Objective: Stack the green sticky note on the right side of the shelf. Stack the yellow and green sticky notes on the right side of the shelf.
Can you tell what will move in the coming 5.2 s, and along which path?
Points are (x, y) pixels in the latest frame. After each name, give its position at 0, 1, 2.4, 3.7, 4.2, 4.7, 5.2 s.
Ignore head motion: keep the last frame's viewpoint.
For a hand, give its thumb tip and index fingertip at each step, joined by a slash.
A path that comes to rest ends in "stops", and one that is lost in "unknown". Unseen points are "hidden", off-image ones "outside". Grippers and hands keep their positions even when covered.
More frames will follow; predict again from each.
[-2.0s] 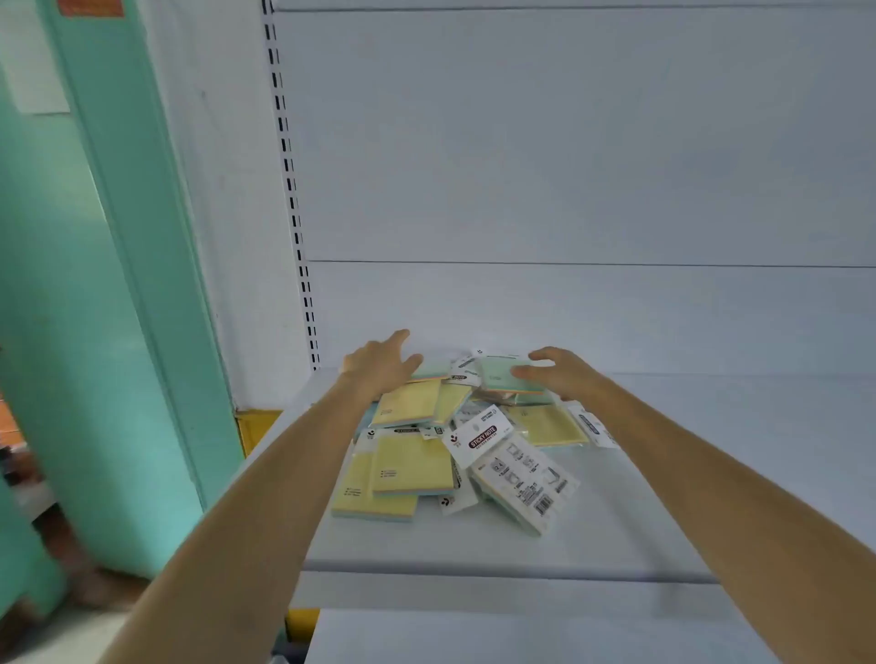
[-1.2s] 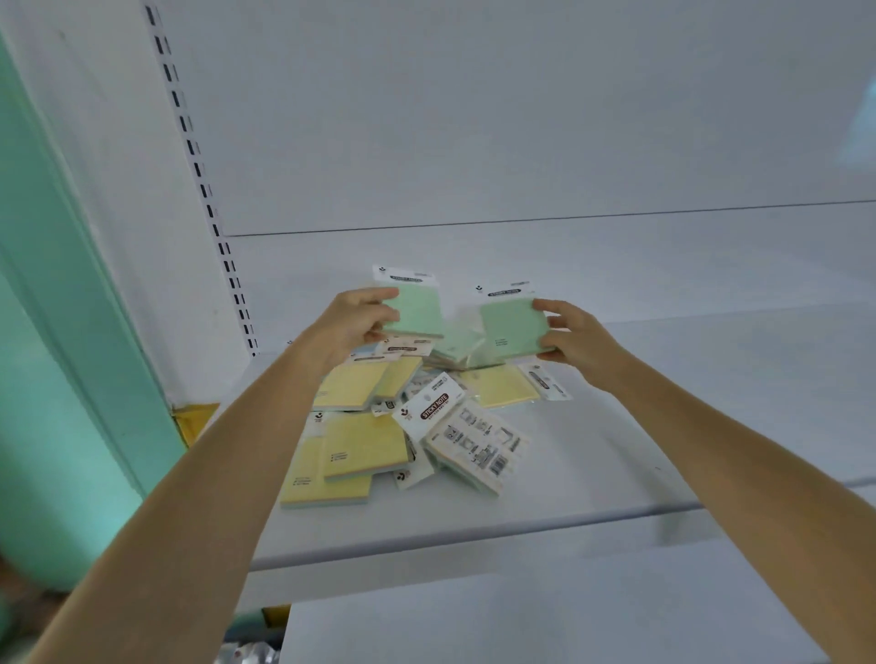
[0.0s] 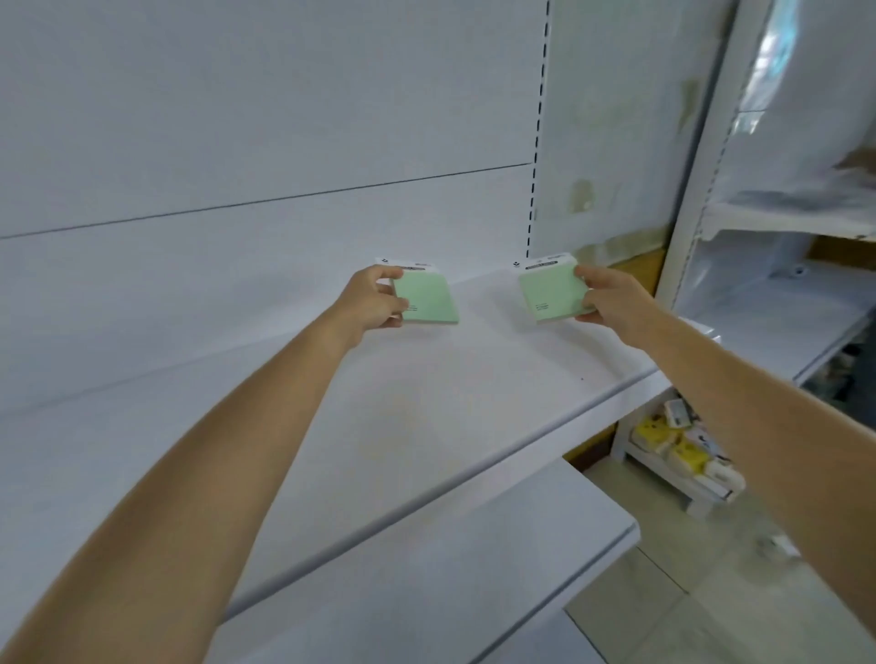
green sticky note pack: (424, 293) (542, 280) hidden hidden hidden hidden hidden
green sticky note pack: (552, 288) (540, 256) (529, 265) stops
yellow sticky note pack: hidden hidden hidden outside outside outside (377, 311)
green sticky note pack: outside outside outside outside outside (177, 369) (489, 310)
left hand: (407, 304)/(403, 275) (510, 272)/(501, 269) (313, 340)/(292, 322) outside outside outside (352, 313)/(352, 286)
right hand: (587, 302)/(575, 273) (563, 259)/(547, 247) (377, 295)/(351, 268) outside outside (228, 355)/(211, 327) (518, 304)/(499, 283)

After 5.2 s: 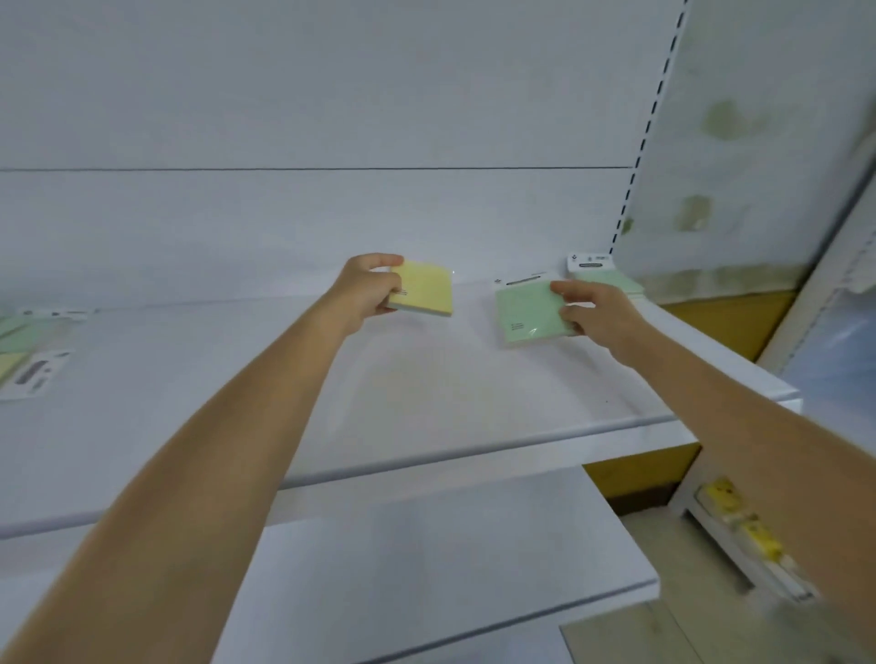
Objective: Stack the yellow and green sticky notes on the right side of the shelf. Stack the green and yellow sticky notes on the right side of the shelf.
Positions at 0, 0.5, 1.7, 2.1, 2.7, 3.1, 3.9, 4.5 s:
yellow sticky note pack: (423, 288) (514, 291) (514, 294) (506, 294) stops
green sticky note pack: (531, 309) (629, 278) (614, 276) stops
yellow sticky note pack: outside outside outside outside outside outside (80, 349) (106, 339)
left hand: (397, 284)/(405, 259) (504, 282)/(505, 262) (532, 301)/(512, 290) (530, 299)/(509, 283) (198, 321)/(184, 296) outside outside outside/(14, 307)
right hand: (564, 310)/(552, 285) (664, 280)/(653, 263) (566, 326)/(560, 309) (565, 326)/(559, 307) (280, 355)/(277, 328) outside (85, 345)/(95, 324) (86, 350)/(131, 317)

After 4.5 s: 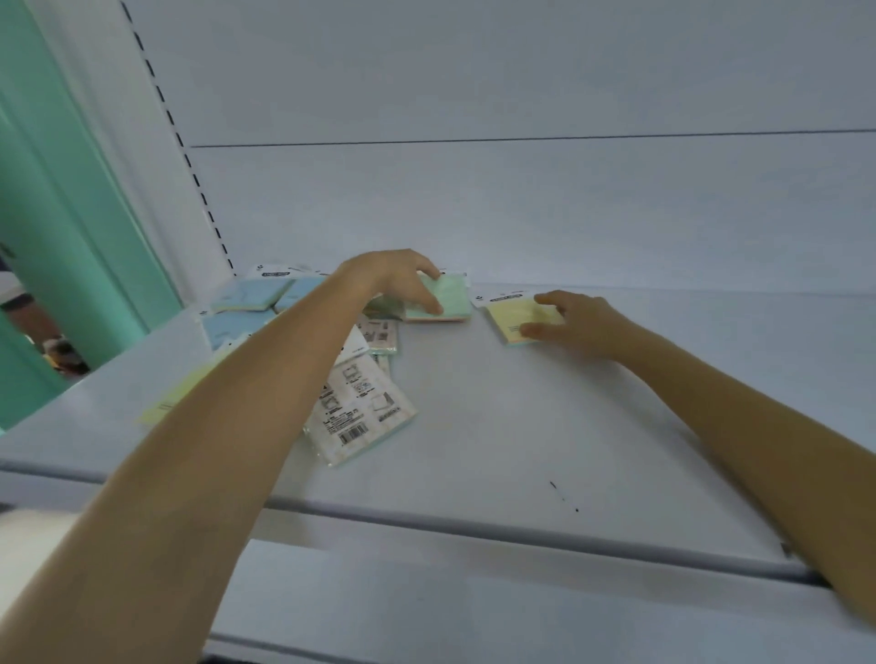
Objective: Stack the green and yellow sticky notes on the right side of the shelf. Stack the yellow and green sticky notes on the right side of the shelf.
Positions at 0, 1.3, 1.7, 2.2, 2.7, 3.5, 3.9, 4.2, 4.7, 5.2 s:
yellow sticky note pack: (520, 318) outside outside outside stops
green sticky note pack: (438, 296) outside outside outside outside outside outside stops
left hand: (442, 311)/(438, 274) outside outside outside outside outside outside outside/(830, 275) (419, 345)/(393, 316) (302, 303)/(292, 283)
right hand: (518, 328)/(533, 297) outside outside outside outside outside outside outside (552, 368)/(530, 339) (424, 310)/(429, 286)

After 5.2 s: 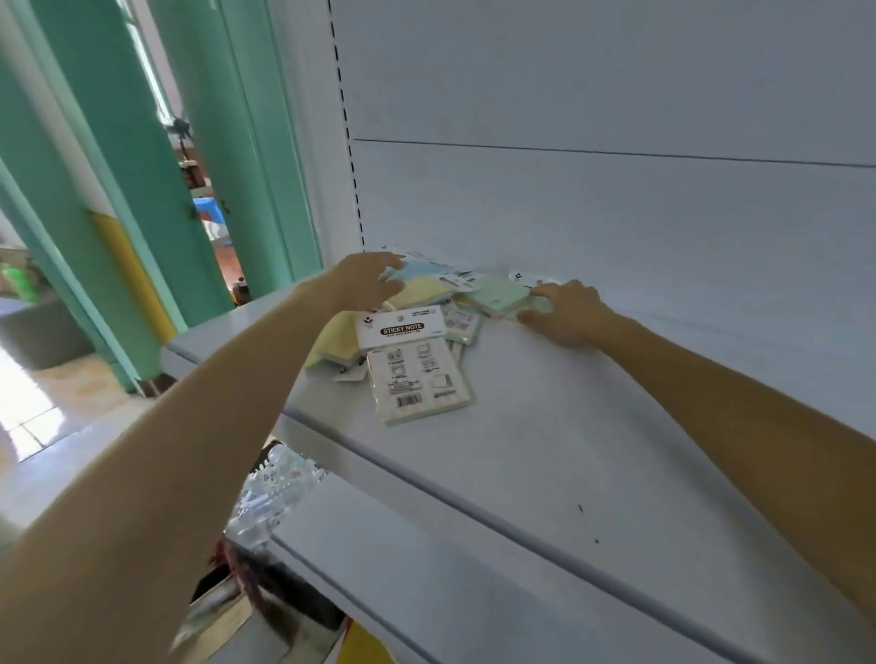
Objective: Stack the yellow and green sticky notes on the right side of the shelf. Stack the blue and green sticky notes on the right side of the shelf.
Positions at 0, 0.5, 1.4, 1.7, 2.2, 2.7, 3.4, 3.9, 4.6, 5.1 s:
yellow sticky note pack: (422, 290) (432, 286) (664, 292) outside outside outside outside outside stops
green sticky note pack: (535, 303) (554, 319) (843, 434) outside hidden outside outside outside stops
left hand: (402, 282)/(400, 264) (439, 287)/(438, 260) (638, 279)/(650, 253) outside outside outside outside outside (875, 485)/(814, 414) (418, 314)/(413, 287)
right hand: (512, 313)/(526, 292) (542, 319)/(561, 310) outside outside unknown

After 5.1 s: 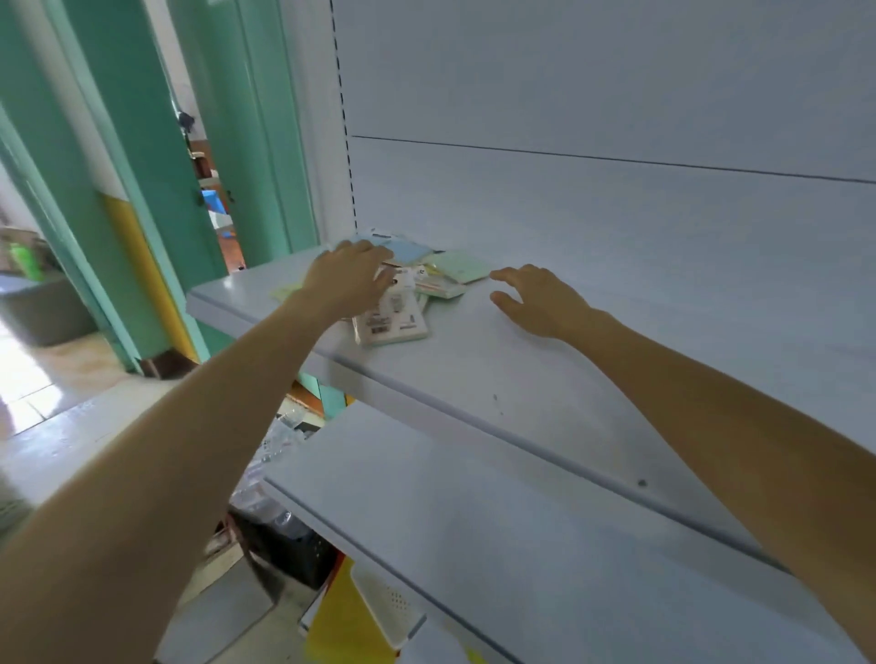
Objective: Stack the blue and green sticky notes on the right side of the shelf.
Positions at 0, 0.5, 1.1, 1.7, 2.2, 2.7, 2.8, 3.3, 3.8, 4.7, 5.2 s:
blue sticky note pack: (407, 252) (407, 252) (413, 253) (423, 251) (550, 253) outside outside outside outside outside outside
green sticky note pack: (460, 266) (452, 265) (482, 271) (505, 279) (673, 327) outside outside outside outside outside outside
left hand: (391, 267)/(390, 250) (362, 232)/(369, 223) (415, 256)/(410, 240) (410, 239)/(425, 227) (540, 245)/(556, 222) outside outside outside/(871, 355) outside outside outside
right hand: (494, 293)/(494, 272) (456, 267)/(465, 253) (479, 283)/(491, 246) (525, 268)/(512, 256) (707, 344)/(702, 306) outside outside outside outside outside outside

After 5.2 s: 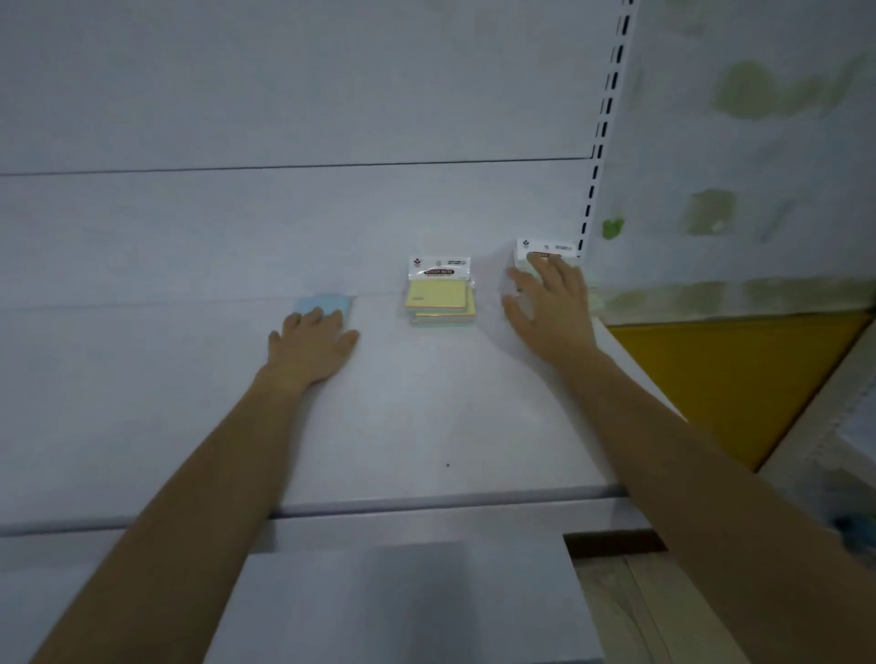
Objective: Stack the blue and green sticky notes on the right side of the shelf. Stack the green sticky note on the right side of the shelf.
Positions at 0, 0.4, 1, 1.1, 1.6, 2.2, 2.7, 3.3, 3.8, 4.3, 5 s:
green sticky note pack: hidden hidden hidden hidden outside outside outside (36, 311) (342, 320) (457, 250) (510, 223)
green sticky note pack: hidden hidden hidden hidden outside outside outside (206, 349) (481, 376) (595, 254) (555, 264)
left hand: (354, 331)/(337, 311) (331, 316)/(319, 287) outside outside outside outside outside outside (271, 325)/(297, 286) (414, 256)/(427, 225) (481, 222)/(485, 193)
right hand: (503, 307)/(508, 298) (399, 330)/(399, 316) outside outside outside outside outside (116, 352)/(130, 325) (470, 403)/(481, 343) (614, 274)/(616, 235) (590, 254)/(586, 234)

